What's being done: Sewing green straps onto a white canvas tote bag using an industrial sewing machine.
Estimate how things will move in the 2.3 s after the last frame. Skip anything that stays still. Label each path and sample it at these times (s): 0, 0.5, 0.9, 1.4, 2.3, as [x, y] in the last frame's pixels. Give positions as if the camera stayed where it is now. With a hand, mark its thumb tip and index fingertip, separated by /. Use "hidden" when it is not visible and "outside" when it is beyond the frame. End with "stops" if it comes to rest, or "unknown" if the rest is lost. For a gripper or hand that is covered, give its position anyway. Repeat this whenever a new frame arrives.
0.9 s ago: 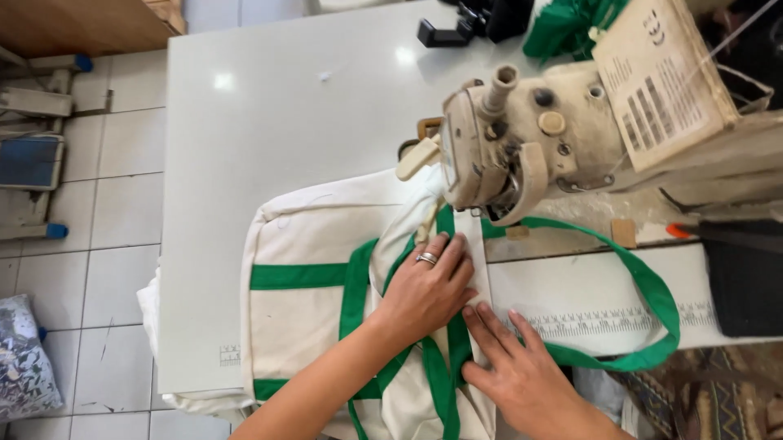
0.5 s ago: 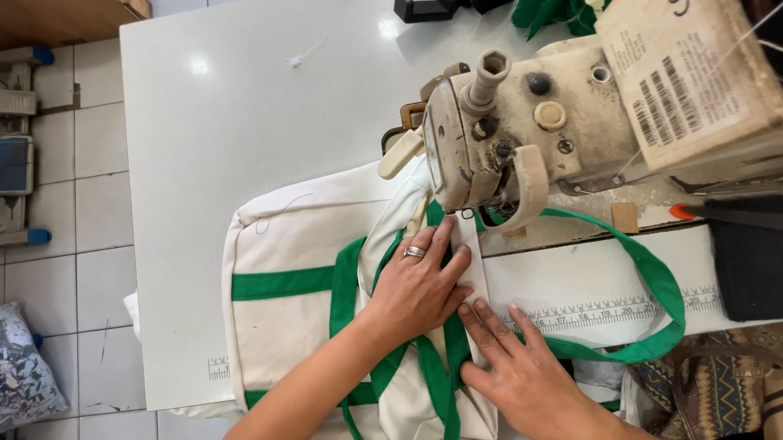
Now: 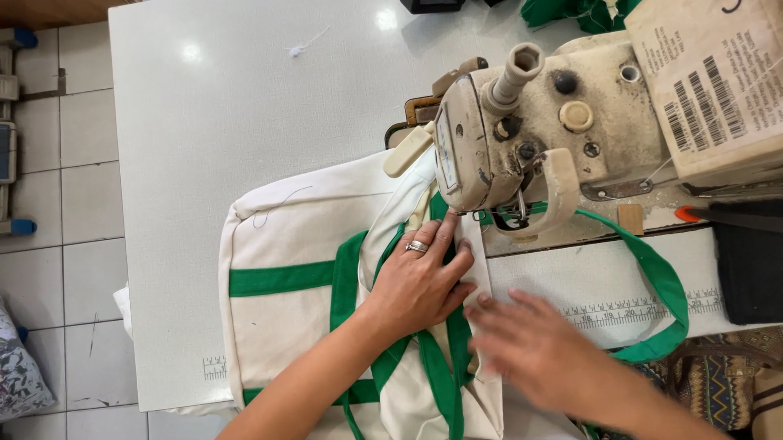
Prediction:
left hand: [470, 280]/[464, 247] [476, 282]/[465, 243] [475, 280]/[465, 242] [470, 271]/[466, 240] [458, 367]/[471, 305]
right hand: [487, 355]/[476, 340] [470, 243]/[481, 229] [479, 250]/[475, 234] [476, 243]/[477, 221] [481, 321]/[466, 294]

